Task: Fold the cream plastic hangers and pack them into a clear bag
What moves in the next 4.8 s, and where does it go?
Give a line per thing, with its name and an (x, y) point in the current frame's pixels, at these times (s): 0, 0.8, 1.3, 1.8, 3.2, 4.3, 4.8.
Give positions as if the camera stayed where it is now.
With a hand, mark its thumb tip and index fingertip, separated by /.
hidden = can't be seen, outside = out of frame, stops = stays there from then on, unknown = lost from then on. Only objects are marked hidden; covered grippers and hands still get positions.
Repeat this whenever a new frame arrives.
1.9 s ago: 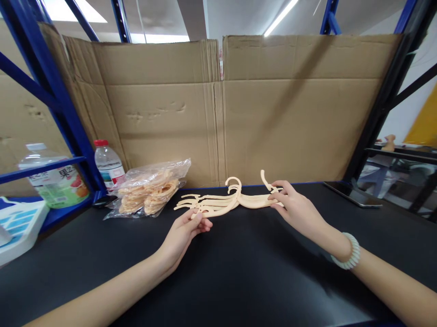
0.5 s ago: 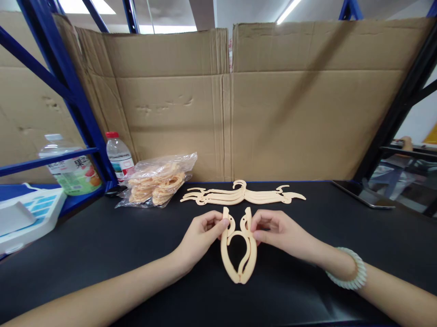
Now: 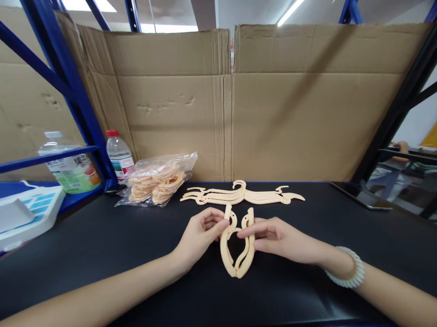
cream plastic folding hanger: (238, 244) (243, 242) (242, 234) (241, 237) (238, 230) stops
left hand: (232, 221)/(227, 223) (238, 233)/(231, 227) (235, 234)/(236, 225) (232, 242)/(240, 228) (233, 253)/(235, 225) (224, 242)/(234, 230) (223, 241)/(232, 229)
right hand: (250, 246)/(236, 238) (252, 247)/(257, 246) (254, 255)/(241, 229) (257, 248)/(244, 221) (265, 250)/(248, 227) (264, 245)/(247, 231) (263, 246)/(247, 231)

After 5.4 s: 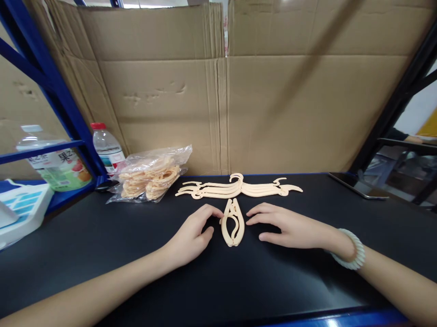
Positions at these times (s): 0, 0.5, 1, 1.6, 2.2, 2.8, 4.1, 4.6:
cream plastic folding hanger: (241, 191) (241, 191) (241, 191) (241, 190) (244, 178) (241, 185) (230, 187) (236, 196)
left hand: (210, 229)/(225, 220) (211, 226)/(220, 218) (211, 226)/(221, 217) (212, 226)/(221, 218) (212, 220)/(216, 210) (208, 209)/(200, 187) (217, 213)/(220, 206) (210, 202)/(206, 194)
right hand: (261, 239)/(245, 226) (281, 195)/(274, 191) (280, 198)/(271, 187) (274, 197)/(268, 194) (276, 189)/(278, 191) (275, 198)/(272, 197) (273, 192)/(273, 188) (273, 189)/(268, 183)

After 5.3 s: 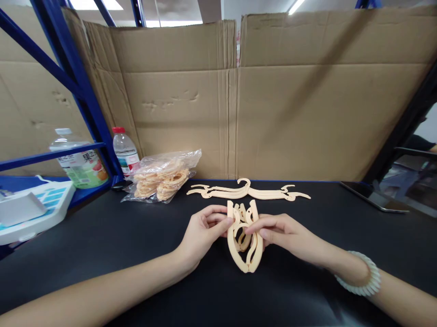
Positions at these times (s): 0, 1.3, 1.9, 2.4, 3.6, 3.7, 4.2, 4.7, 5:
cream plastic folding hanger: (242, 230) (242, 230) (241, 228) (238, 225) (230, 220) stops
cream plastic folding hanger: (245, 241) (248, 235) (266, 226) (260, 228) (252, 224) stops
left hand: (236, 218)/(232, 212) (240, 226)/(230, 221) (241, 255)/(253, 231) (242, 270)/(251, 228) (235, 257)/(246, 229) stops
right hand: (256, 232)/(245, 235) (258, 241)/(250, 233) (265, 227)/(254, 210) (264, 249)/(250, 215) (265, 243)/(251, 223) (265, 242)/(252, 223) (263, 244)/(253, 233) stops

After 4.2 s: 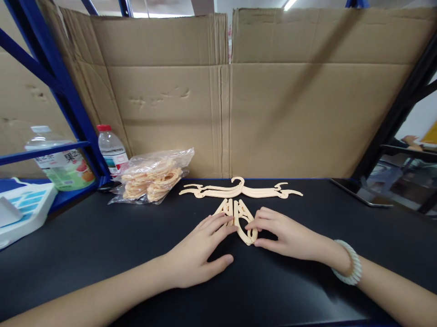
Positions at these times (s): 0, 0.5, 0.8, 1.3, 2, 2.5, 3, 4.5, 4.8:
cream plastic folding hanger: (242, 191) (242, 191) (242, 191) (242, 191) (242, 191) (242, 191) (242, 191) (242, 190) (243, 182)
left hand: (228, 260)/(241, 231) (229, 258)/(240, 229) (228, 259)/(241, 229) (202, 218)/(212, 215) (207, 218)/(213, 216) (207, 217)/(211, 215) (207, 216)/(211, 216) (208, 213)/(210, 216) (207, 211)/(208, 210)
right hand: (256, 243)/(247, 233) (254, 243)/(245, 232) (254, 242)/(245, 231) (259, 233)/(250, 222) (257, 232)/(249, 224) (260, 225)/(248, 217) (270, 205)/(264, 200) (271, 197)/(270, 200) (273, 193)/(273, 195)

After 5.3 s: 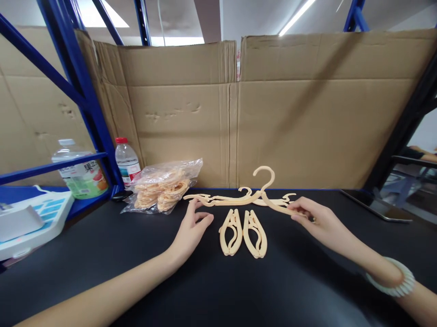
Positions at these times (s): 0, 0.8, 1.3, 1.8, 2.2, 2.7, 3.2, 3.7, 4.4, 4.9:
cream plastic folding hanger: (262, 193) (250, 201) (249, 204) (250, 204) (250, 205) (258, 236) (254, 241) stops
left hand: (213, 214)/(203, 196) (224, 217)/(222, 217) (224, 217)/(219, 221) (225, 217)/(221, 219) (226, 218)/(223, 219) (232, 222)/(227, 227) (238, 225)/(230, 234) (243, 228)/(234, 236) (249, 238)/(248, 225) (246, 232)/(242, 227)
right hand: (292, 213)/(289, 212) (288, 220)/(279, 218) (296, 216)/(286, 213) (298, 214)/(287, 211) (290, 215)/(284, 206) (290, 212)/(287, 201) (276, 226)/(276, 226) (272, 248)/(257, 244) (273, 263)/(251, 237) (273, 263)/(254, 243)

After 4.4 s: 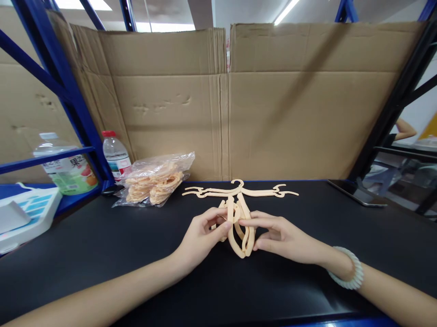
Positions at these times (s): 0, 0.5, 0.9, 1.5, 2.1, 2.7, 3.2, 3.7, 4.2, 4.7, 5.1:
cream plastic folding hanger: (222, 221) (222, 221) (222, 221) (222, 221) (222, 221) (219, 221) (214, 216) stops
cream plastic folding hanger: (244, 223) (244, 223) (244, 223) (244, 223) (244, 223) (241, 222) (234, 215) stops
cream plastic folding hanger: (241, 229) (240, 229) (241, 233) (273, 216) (264, 224) (260, 221) (253, 214) stops
left hand: (235, 225)/(237, 214) (233, 220)/(231, 216) (234, 226)/(230, 218) (229, 232)/(236, 224) (236, 268)/(246, 235) (238, 275)/(248, 233) (234, 262)/(241, 224) (222, 230)/(227, 210) (214, 217)/(217, 209) stops
right hand: (256, 246)/(237, 224) (256, 246)/(240, 229) (256, 246)/(240, 234) (269, 209)/(268, 214) (267, 235)/(261, 222) (253, 259)/(244, 217) (241, 244)/(236, 210) (265, 204)/(259, 196) (274, 200)/(267, 194) (271, 200)/(266, 197) (271, 200)/(266, 198)

